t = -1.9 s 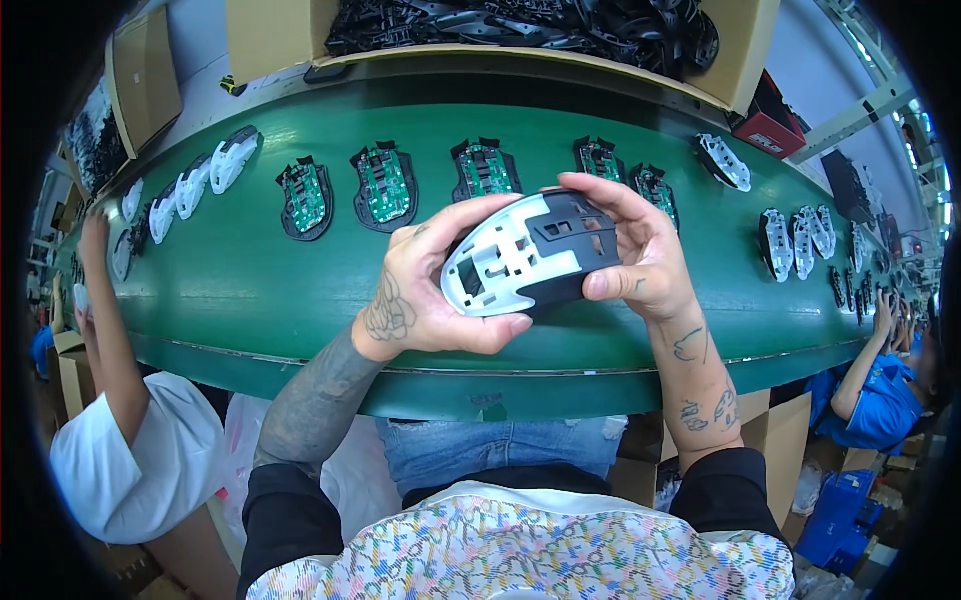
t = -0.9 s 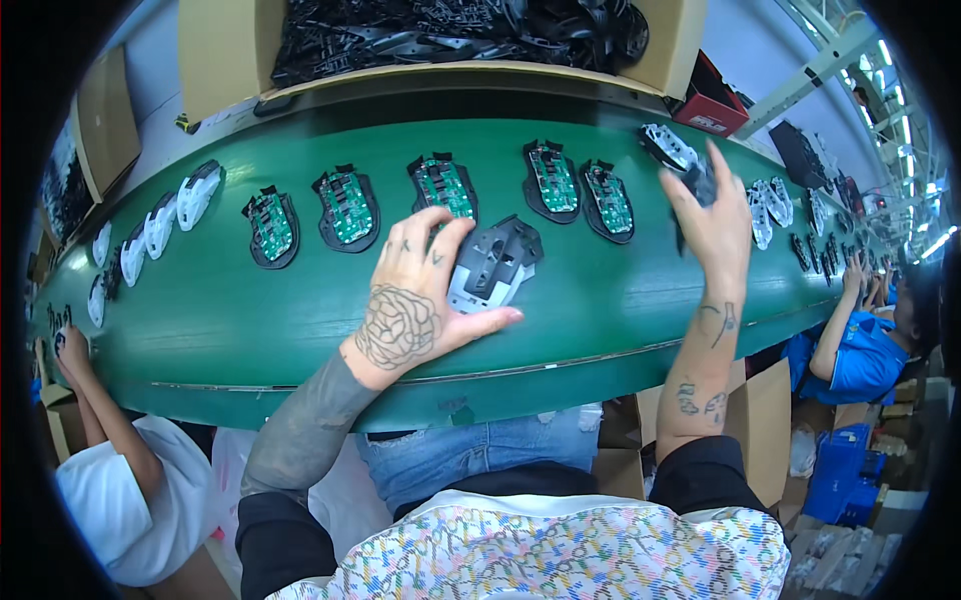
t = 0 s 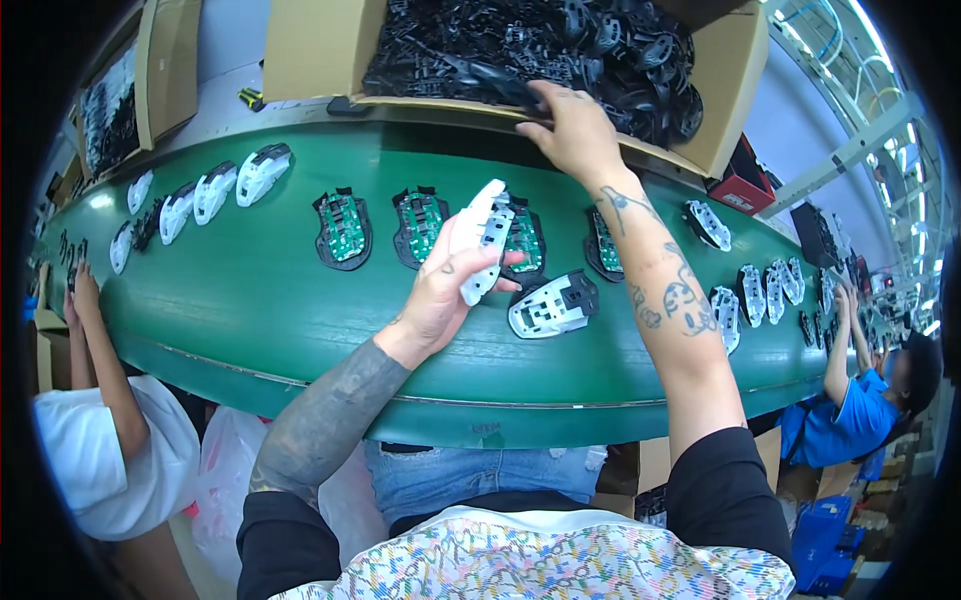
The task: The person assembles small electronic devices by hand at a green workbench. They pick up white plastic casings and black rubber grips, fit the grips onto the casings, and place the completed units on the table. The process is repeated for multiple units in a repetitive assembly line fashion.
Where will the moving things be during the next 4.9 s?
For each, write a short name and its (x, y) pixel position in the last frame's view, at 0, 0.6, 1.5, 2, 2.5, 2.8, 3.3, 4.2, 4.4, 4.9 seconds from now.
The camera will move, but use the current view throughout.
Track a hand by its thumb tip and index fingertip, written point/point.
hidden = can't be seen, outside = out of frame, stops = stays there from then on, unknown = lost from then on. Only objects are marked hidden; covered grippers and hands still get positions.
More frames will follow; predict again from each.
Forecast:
white and black mouse casing: (485, 240) (520, 272) (512, 267) (529, 288) (519, 276) (538, 278) (551, 284) (577, 330) (577, 327) (591, 353)
black rubber side grip: hidden (554, 289) (543, 284) (554, 323) (553, 300) (562, 297) (558, 295) (588, 367) (588, 362) (591, 348)
left hand: (493, 242)/(496, 203) (536, 320)/(542, 239) (527, 320)/(494, 213) (523, 353)/(514, 235) (523, 339)/(500, 226) (523, 350)/(501, 221) (526, 336)/(513, 235) (521, 383)/(548, 278) (526, 381)/(553, 272) (537, 389)/(568, 298)
right hand: (528, 127)/(535, 90) (576, 287)/(570, 268) (559, 271)/(558, 207) (576, 312)/(557, 204) (521, 319)/(550, 200) (530, 318)/(568, 195) (557, 290)/(569, 215) (611, 375)/(581, 250) (611, 373)/(584, 241) (624, 394)/(595, 270)

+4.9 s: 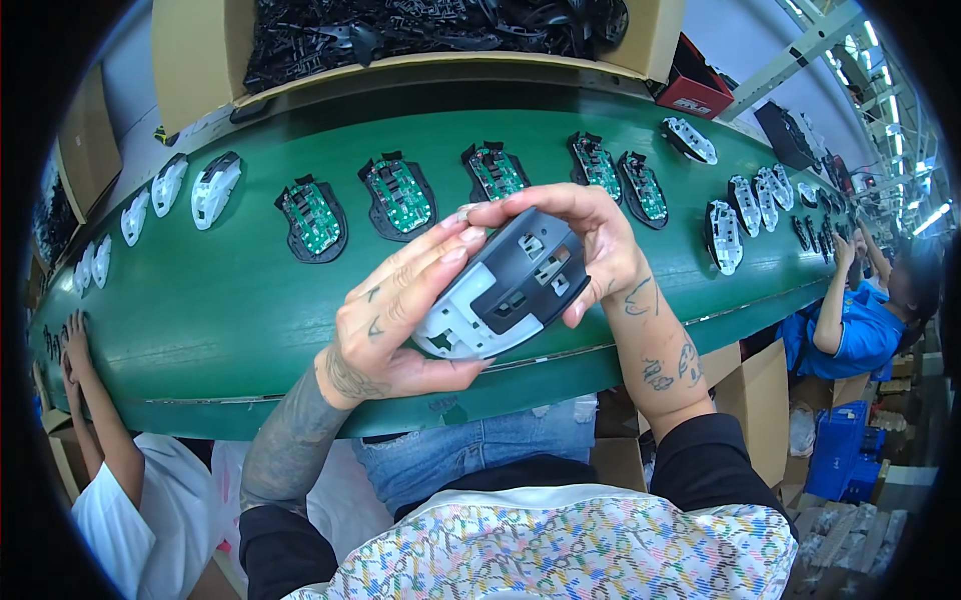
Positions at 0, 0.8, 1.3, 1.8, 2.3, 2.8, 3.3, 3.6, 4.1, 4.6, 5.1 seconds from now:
white and black mouse casing: (500, 285) (469, 254) (655, 232) (714, 260) stops
white and black mouse casing: (493, 261) (493, 261) (493, 261) (594, 258) (398, 218) (417, 244) (407, 247) (402, 252) (410, 260) (418, 285) (390, 274)
black rubber side grip: (519, 282) (520, 256) hidden hidden hidden hidden hidden hidden hidden hidden hidden
black rubber side grip: hidden hidden hidden hidden hidden (451, 246) (445, 259) (448, 255) (458, 286) (464, 317) (451, 283)
left hand: (475, 339)/(463, 227) (477, 308)/(422, 189) (504, 321)/(496, 221) (591, 291)/(598, 226) (383, 228)/(397, 187) (450, 289)/(419, 199) (460, 322)/(405, 204) (451, 308)/(397, 205) (436, 327)/(370, 203) (436, 363)/(399, 226) (424, 340)/(386, 212)
right hand: (566, 328)/(495, 191) (484, 289)/(460, 160) (633, 234)/(668, 187) (645, 176)/(675, 151) (462, 59)/(473, 28) (488, 244)/(468, 209) (473, 229)/(458, 216) (464, 226)/(453, 191) (475, 267)/(447, 167) (485, 318)/(428, 189) (418, 316)/(409, 168)

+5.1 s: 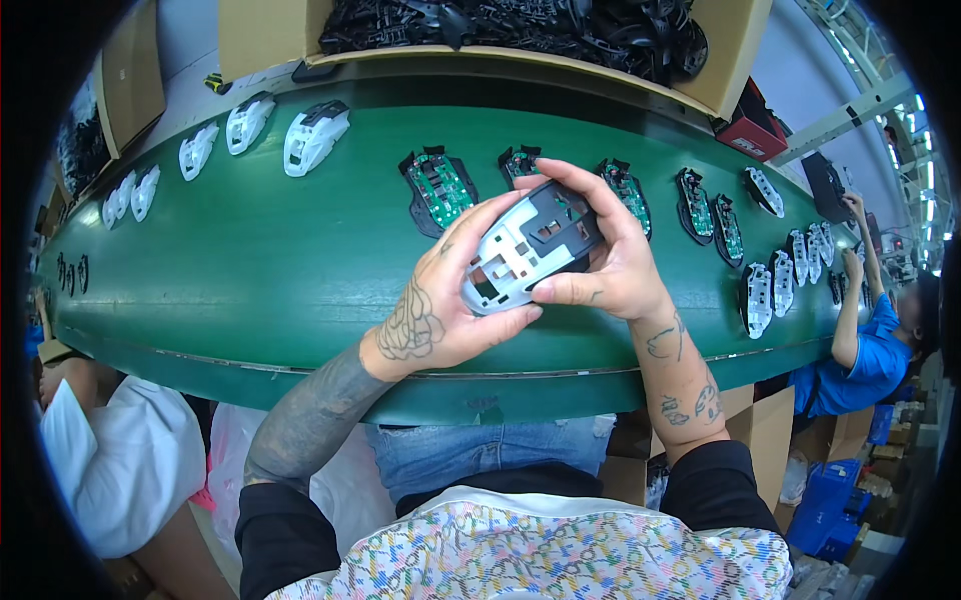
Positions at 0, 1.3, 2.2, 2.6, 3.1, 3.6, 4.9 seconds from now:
white and black mouse casing: (529, 249) (718, 298) stops
white and black mouse casing: (315, 138) (328, 137) (469, 180) (466, 194) (472, 213) (475, 205) (414, 190)
small black side-button piece: hidden hidden (520, 174) (527, 221) (521, 220) (504, 223) (429, 174)
left hand: (531, 317)/(520, 194) (342, 157)/(310, 123) (489, 210)/(471, 135) (445, 177)/(469, 159) (467, 201)/(469, 171) (495, 264)/(461, 171) (409, 171)/(443, 170)
right hand: (538, 293)/(546, 161) (645, 165)/(658, 129) (541, 165)/(533, 130) (541, 208)/(530, 175) (533, 218)/(528, 191) (497, 237)/(503, 179) (652, 24)/(658, 36)

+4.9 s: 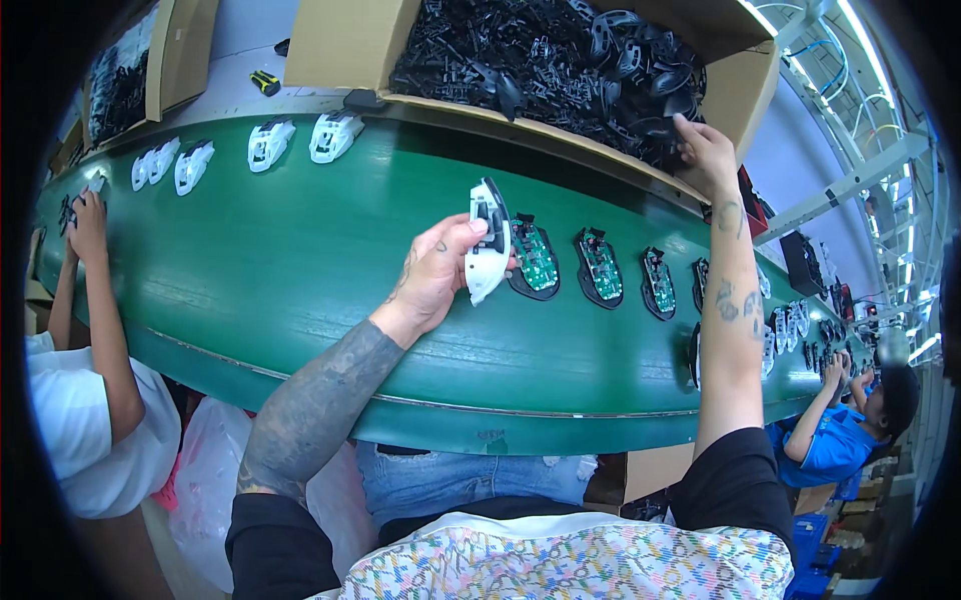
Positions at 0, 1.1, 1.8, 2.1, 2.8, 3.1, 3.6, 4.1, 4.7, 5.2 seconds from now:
white and black mouse casing: (486, 240) (505, 257) (518, 291) (529, 273) (542, 276) (530, 257) (511, 274) (526, 270) (459, 237) (487, 246)
black rubber side grip: (671, 132) (535, 259) (531, 308) (544, 285) (557, 300) (528, 265) (517, 303) (535, 295) hidden hidden
left hand: (478, 222)/(498, 227) (531, 287)/(493, 214) (504, 343)/(517, 232) (533, 324)/(518, 248) (536, 320)/(523, 235) (529, 299)/(514, 237) (532, 310)/(503, 230) (520, 275)/(511, 237) (474, 215)/(471, 207) (505, 261)/(488, 204)
right hand: (677, 123)/(678, 133) (527, 298)/(545, 244) (533, 310)/(536, 241) (558, 280)/(563, 228) (555, 301)/(584, 223) (540, 299)/(550, 231) (545, 316)/(544, 248) (559, 300)/(547, 254) (529, 160)/(533, 140) (551, 70)/(558, 66)

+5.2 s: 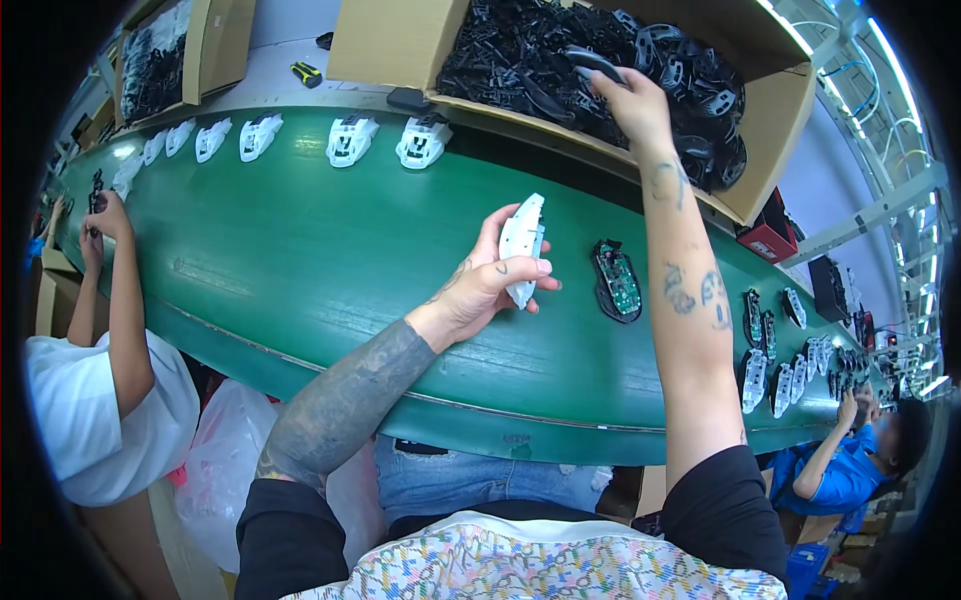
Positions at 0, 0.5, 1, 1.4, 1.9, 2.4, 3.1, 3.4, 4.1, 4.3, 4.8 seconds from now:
white and black mouse casing: (522, 249) (542, 261) (553, 267) (577, 300) (586, 302) (590, 286) (608, 302) (612, 298) (677, 345) (755, 367) (734, 389)
black rubber side grip: (595, 64) (615, 298) (615, 255) (586, 314) (595, 305) (598, 305) (617, 314) (620, 307) (647, 335) hidden hidden
left hand: (541, 265)/(526, 209) (550, 301)/(542, 222) (552, 314)/(554, 232) (553, 336)/(579, 258) (572, 373)/(591, 266) (572, 337)/(563, 236) (576, 345)/(578, 249) (584, 343)/(573, 244) (586, 370)/(596, 296) (569, 323)/(574, 265) (533, 253)/(516, 210)
right hand: (592, 81)/(599, 77) (613, 275)/(601, 240) (629, 290)/(614, 266) (625, 288)/(607, 279) (626, 277)/(612, 268) (623, 289)/(628, 247) (596, 328)/(617, 240) (592, 315)/(621, 237) (638, 337)/(664, 294) (690, 361)/(728, 330) (713, 404)/(732, 377)

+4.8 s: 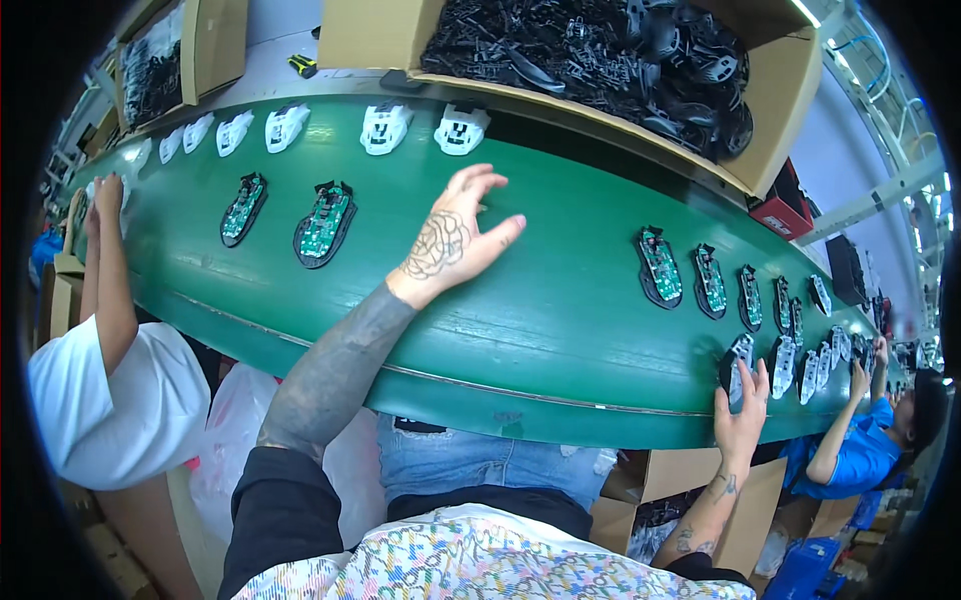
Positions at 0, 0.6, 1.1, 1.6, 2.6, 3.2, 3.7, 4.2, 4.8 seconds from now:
white and black mouse casing: (736, 371) (743, 347) stops
white and black mouse casing: (461, 129) (466, 130) (477, 155) (538, 212) (520, 229) (511, 234) (520, 257) (514, 256) (494, 224)
small black side-button piece: hidden hidden hidden (570, 83) (560, 239) (575, 241) (560, 262) (542, 264) (528, 240)
left hand: (520, 223)/(503, 180) (489, 147)/(452, 109) (490, 177)/(463, 133) (527, 208)/(546, 202) (515, 233)/(526, 209) (503, 226)/(522, 211) (519, 231)/(527, 224) (533, 278)/(524, 225) (527, 270)/(497, 201)
right hand: (723, 391)/(743, 362) (728, 393)/(741, 376) (722, 410)/(756, 371) (582, 87)/(574, 72) (560, 252)/(562, 216) (573, 247)/(571, 212) (554, 273)/(557, 248) (548, 275)/(549, 254) (537, 259)/(537, 234)

